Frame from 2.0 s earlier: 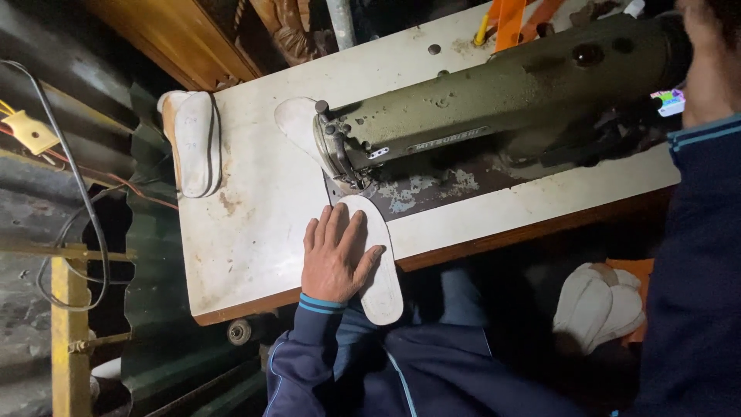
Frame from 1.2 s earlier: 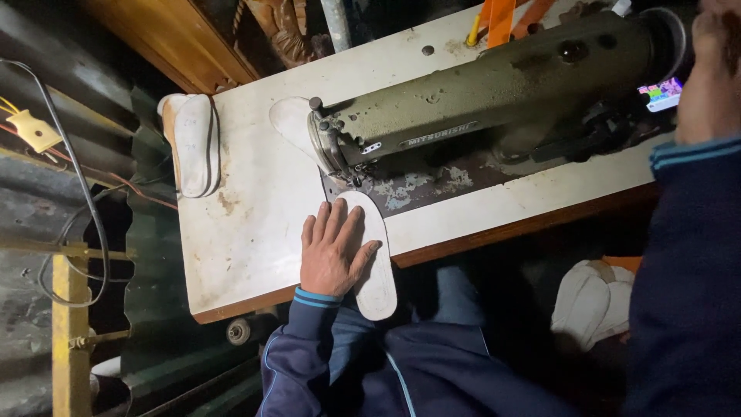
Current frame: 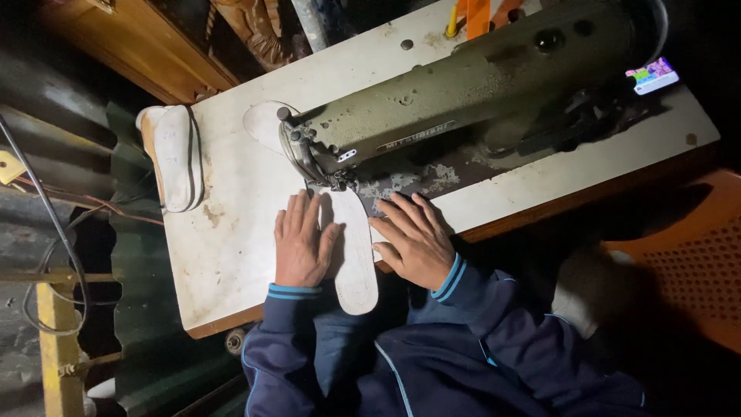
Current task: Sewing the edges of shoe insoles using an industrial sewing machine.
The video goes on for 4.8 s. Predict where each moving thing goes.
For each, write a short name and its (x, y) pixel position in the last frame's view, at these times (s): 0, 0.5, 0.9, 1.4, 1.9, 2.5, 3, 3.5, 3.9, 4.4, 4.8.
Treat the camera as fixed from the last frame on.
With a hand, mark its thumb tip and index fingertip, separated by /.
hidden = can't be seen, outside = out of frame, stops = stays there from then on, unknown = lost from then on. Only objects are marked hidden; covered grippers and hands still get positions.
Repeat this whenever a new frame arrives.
white shoe insole: (350, 249) (348, 243) (349, 238) (347, 233) (348, 228) (336, 224) (334, 219) (335, 215) (333, 211) (332, 206) (330, 203)
white shoe insole: (276, 133) (263, 125) (253, 155) (177, 155) (176, 162) stops
left hand: (336, 225)/(317, 194) (297, 175)/(293, 163) (279, 191)/(258, 185) (201, 176)/(193, 154) (264, 209)/(247, 186) (358, 289)/(343, 254) (357, 283)/(337, 247) (362, 276)/(341, 244) (358, 272)/(336, 242) (359, 264)/(337, 236) (359, 260)/(337, 231)
right hand: (375, 243)/(372, 220) (370, 244)/(368, 214) (366, 245)/(367, 213) (365, 241)/(365, 207) (365, 242)/(366, 206) (365, 254)/(367, 216) (356, 238)/(356, 212) stops

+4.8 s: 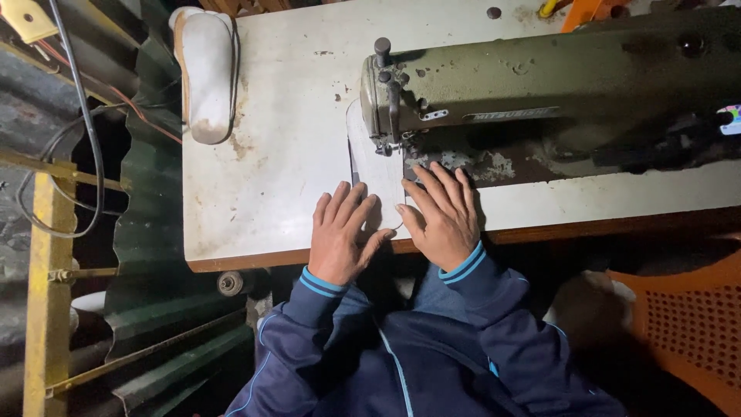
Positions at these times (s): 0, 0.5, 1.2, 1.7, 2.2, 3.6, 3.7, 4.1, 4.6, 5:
white shoe insole: (376, 166) (377, 161) (378, 152) (378, 145) (379, 139) (357, 126) (355, 127) (347, 136) (374, 197) (389, 198)
left hand: (391, 233)/(373, 198) (388, 228)/(370, 186) (387, 218)/(367, 163) (388, 210)/(363, 152) (388, 204)/(363, 145) (343, 141)/(344, 122) (339, 145)/(340, 123) (333, 163)/(330, 143) (389, 254)/(384, 228) (409, 265)/(401, 234)

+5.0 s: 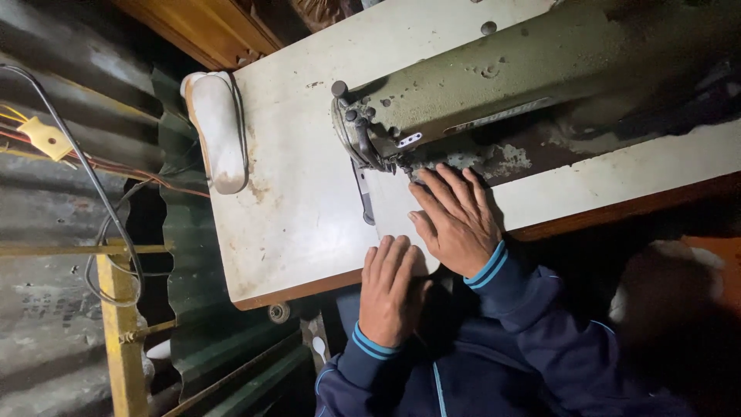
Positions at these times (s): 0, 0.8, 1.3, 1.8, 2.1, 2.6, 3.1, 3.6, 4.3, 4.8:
white shoe insole: (396, 215) (393, 206) (391, 201) (389, 194) (388, 189) (386, 184) (385, 178) (385, 171) (388, 157) (381, 143)
left hand: (430, 279)/(415, 250) (417, 265)/(401, 235) (414, 259)/(398, 228) (411, 248)/(393, 221) (407, 244)/(384, 214) (403, 237)/(375, 204) (400, 230)/(372, 193) (386, 217)/(370, 185) (365, 165)/(359, 143) (367, 155)/(362, 130)

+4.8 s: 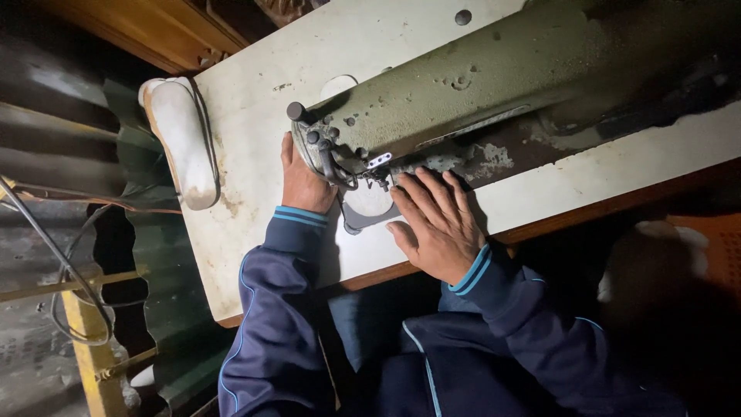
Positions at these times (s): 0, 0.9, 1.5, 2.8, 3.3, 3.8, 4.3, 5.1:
white shoe insole: (355, 151) (347, 137) (324, 191) (368, 219) (365, 213) (363, 203) (361, 203) (367, 200)
left hand: (343, 161)/(336, 134) (338, 131)/(332, 101) (322, 197)/(305, 172) (398, 286)/(384, 267) (392, 317)/(379, 291) outside (401, 271)/(370, 243) (392, 249)/(368, 225)

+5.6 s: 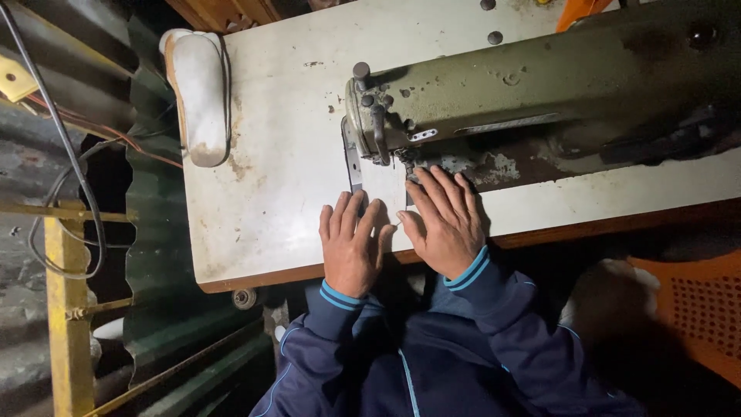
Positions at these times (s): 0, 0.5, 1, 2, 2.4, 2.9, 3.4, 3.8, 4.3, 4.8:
white shoe insole: (383, 177) (382, 171) (378, 152) (367, 138) (363, 135) (359, 133) (344, 137) (331, 176) (381, 210) (384, 207)
left hand: (391, 227)/(378, 202) (368, 221)/(365, 195) (356, 161)/(361, 138) (359, 145)/(357, 123) (356, 143)/(352, 119) (352, 145)/(343, 121) (334, 161)/(324, 140) (337, 219)/(330, 200) (415, 273)/(408, 245) (409, 270)/(401, 239)

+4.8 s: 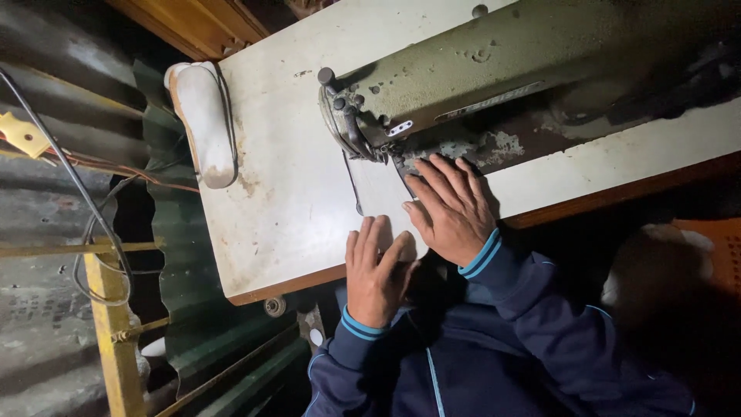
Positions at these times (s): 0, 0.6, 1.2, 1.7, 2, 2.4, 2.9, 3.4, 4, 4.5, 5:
white shoe insole: (384, 202) (383, 194) (382, 186) (378, 175) (378, 173) (376, 168) (375, 165) (372, 148) (368, 128) (370, 119) (345, 143)
left hand: (419, 260)/(406, 231) (414, 250)/(394, 220) (408, 240)/(388, 210) (408, 230)/(385, 200) (405, 223)/(384, 195) (401, 217)/(383, 191) (392, 209)/(378, 187) (360, 182)/(358, 164) (357, 163)/(353, 141) (352, 153)/(351, 125) (341, 174)/(331, 164)

